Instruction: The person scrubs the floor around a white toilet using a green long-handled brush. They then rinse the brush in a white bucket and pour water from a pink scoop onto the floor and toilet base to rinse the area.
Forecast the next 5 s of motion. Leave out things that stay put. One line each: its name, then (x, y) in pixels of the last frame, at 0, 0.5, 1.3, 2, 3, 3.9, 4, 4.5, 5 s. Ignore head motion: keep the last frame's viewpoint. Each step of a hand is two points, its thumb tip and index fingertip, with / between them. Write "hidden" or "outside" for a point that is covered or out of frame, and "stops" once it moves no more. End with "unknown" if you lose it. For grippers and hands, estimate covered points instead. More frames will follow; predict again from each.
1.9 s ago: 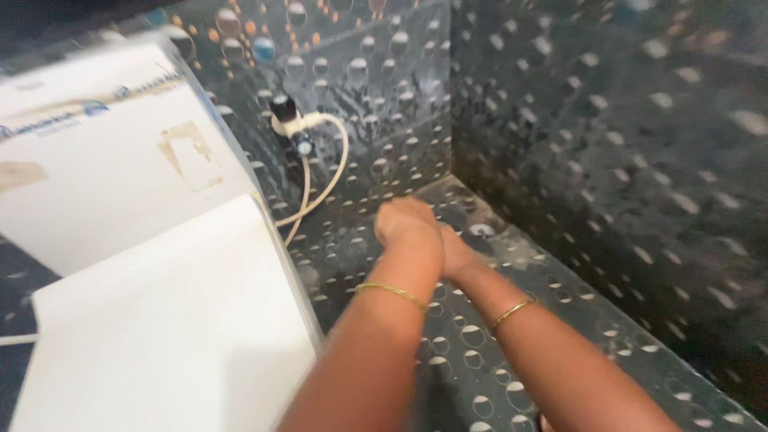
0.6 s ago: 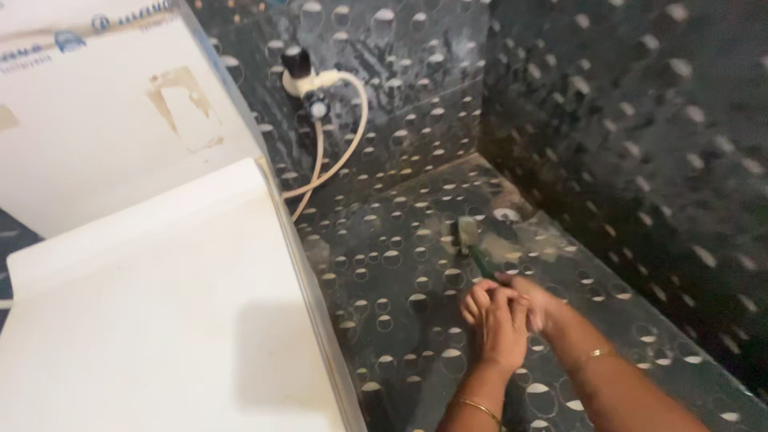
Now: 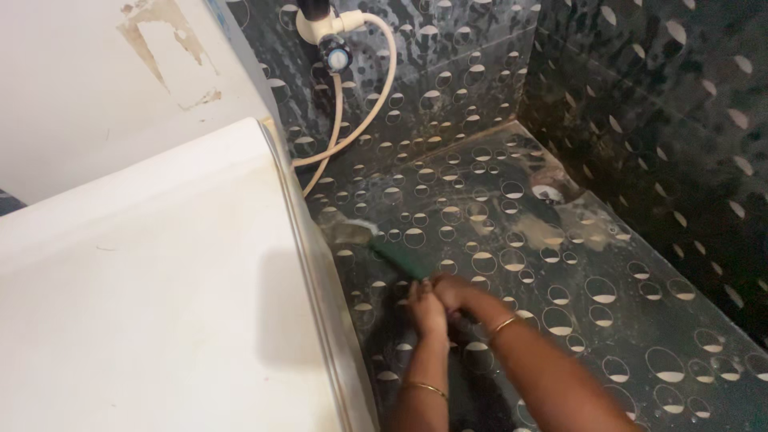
green long-handled scrub brush: (402, 262) (396, 270) (368, 326) (345, 325) (341, 318) (352, 343) (368, 354) (357, 318) (340, 304)
left hand: (425, 277)/(420, 275) (404, 290)/(419, 288) (373, 331)/(377, 332) (352, 347)/(355, 346) (329, 322)/(345, 327) (356, 346)/(365, 353) (367, 344)/(377, 350) (361, 325)/(367, 331) (354, 334)/(362, 333)
right hand: (427, 302)/(431, 292) (414, 305)/(414, 312) (425, 361)/(451, 406) (402, 378)/(419, 426) (363, 351)/(363, 385) (382, 371)/(373, 387) (385, 365)/(377, 388) (375, 330)/(373, 367) (374, 340)/(374, 377)

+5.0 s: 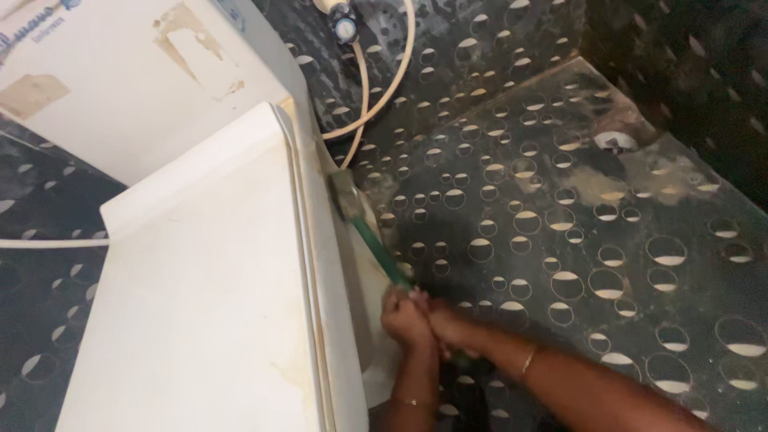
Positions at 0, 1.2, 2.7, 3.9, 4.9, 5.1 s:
green long-handled scrub brush: (388, 264) (436, 352) (529, 269) (480, 359) (571, 348) (476, 359)
left hand: (402, 291)/(410, 290) (442, 331)/(456, 336) (479, 290)/(486, 298) (475, 361)/(472, 365) (478, 355)/(478, 356) (483, 370)/(488, 377)
right hand: (419, 297)/(419, 330) (439, 340)/(436, 368) (550, 306)/(559, 311) (511, 398)/(498, 363) (556, 385)/(578, 345) (510, 402)/(513, 369)

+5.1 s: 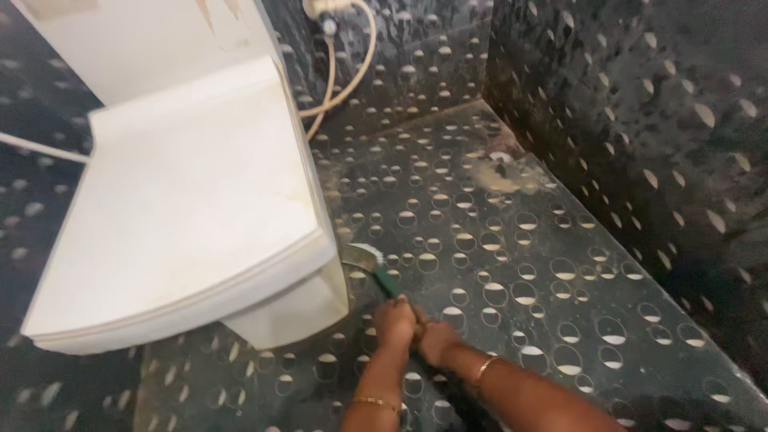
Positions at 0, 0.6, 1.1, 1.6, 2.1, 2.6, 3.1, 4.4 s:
green long-handled scrub brush: (397, 296) (404, 263) (449, 304) (390, 295) (416, 293) (420, 299) (358, 319) (352, 325)
left hand: (403, 297)/(406, 309) (394, 294)/(390, 310) (402, 349)/(390, 342) (348, 350)/(340, 348) (384, 337)/(378, 317) (382, 341)/(368, 343) (396, 355)/(390, 367) (355, 363)/(351, 358)
right hand: (421, 331)/(425, 310) (403, 301)/(401, 261) (414, 339)/(410, 333) (352, 334)/(361, 326) (382, 322)/(392, 315) (384, 329)/(393, 319) (350, 322)/(347, 305) (348, 336)/(355, 329)

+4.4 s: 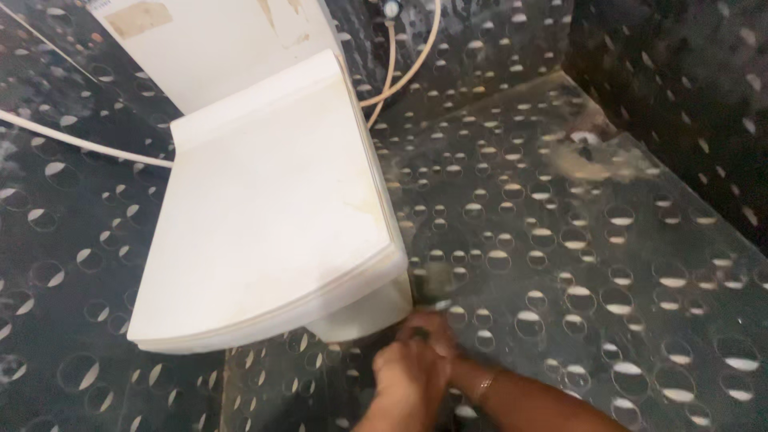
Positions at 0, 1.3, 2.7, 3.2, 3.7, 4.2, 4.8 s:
green long-handled scrub brush: (422, 330) (442, 320) (401, 313) (420, 328) (408, 307) (399, 280) (409, 296)
left hand: (428, 372)/(422, 365) (500, 355)/(486, 349) (394, 307)/(399, 320) (403, 309)/(408, 318) (389, 293)/(400, 303) (373, 283)/(392, 292) (378, 281)/(395, 292)
right hand: (418, 340)/(424, 333) (455, 321)/(431, 301) (406, 350)/(408, 333) (410, 341)/(413, 339) (400, 320)/(399, 320) (393, 290)/(392, 292) (390, 284)/(392, 288)

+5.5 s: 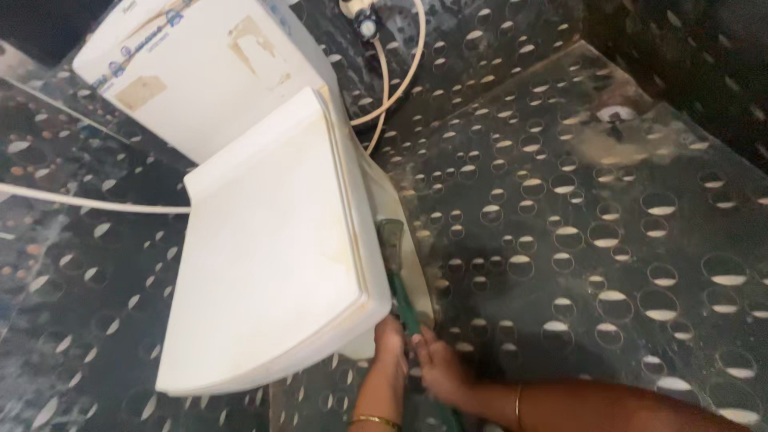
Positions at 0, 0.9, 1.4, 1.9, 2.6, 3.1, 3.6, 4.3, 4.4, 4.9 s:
green long-handled scrub brush: (412, 324) (385, 324) (372, 373) (342, 365) (360, 355) (373, 363) (355, 369) (345, 399) (360, 398) (316, 410)
left hand: (390, 313)/(406, 315) (381, 388)/(383, 389) outside outside/(290, 424) outside/(313, 408) outside/(330, 412) outside/(312, 431) outside outside outside
right hand: (419, 340)/(413, 339) (388, 324)/(386, 330) (368, 381)/(375, 367) (339, 371)/(352, 362) (354, 358)/(371, 359) (374, 356)/(387, 360) (352, 371)/(360, 374) (345, 381)/(352, 380) (357, 388)/(366, 399) (306, 409)/(320, 407)

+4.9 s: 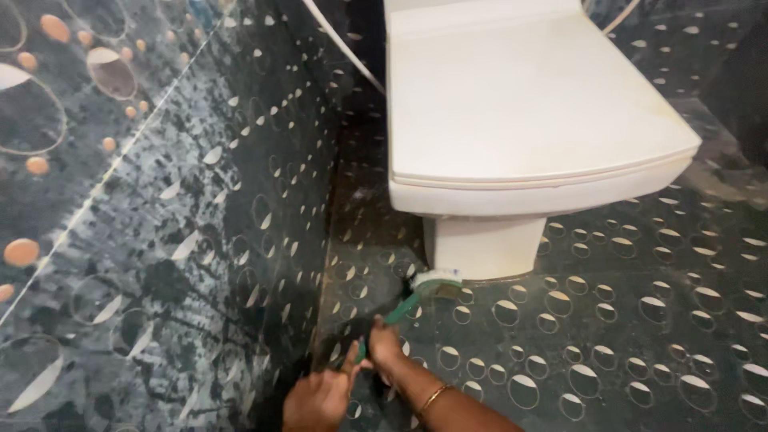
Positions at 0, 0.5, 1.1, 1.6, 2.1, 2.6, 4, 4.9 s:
green long-handled scrub brush: (394, 316) (390, 323) (489, 320) (374, 345) (538, 331) (447, 334) (360, 318) (324, 321)
left hand: (355, 376)/(354, 341) (360, 382)/(352, 357) (465, 363)/(455, 365) (344, 367)/(330, 383) (498, 389)/(510, 355) (414, 369)/(400, 369) (352, 346)/(357, 351) (306, 384)/(302, 406)
right hand: (375, 314)/(376, 321) (372, 327)/(368, 333) (476, 315)/(462, 327) (365, 345)/(365, 334) (519, 323)/(521, 330) (431, 319)/(444, 331) (349, 382)/(349, 341) (317, 373)/(304, 363)

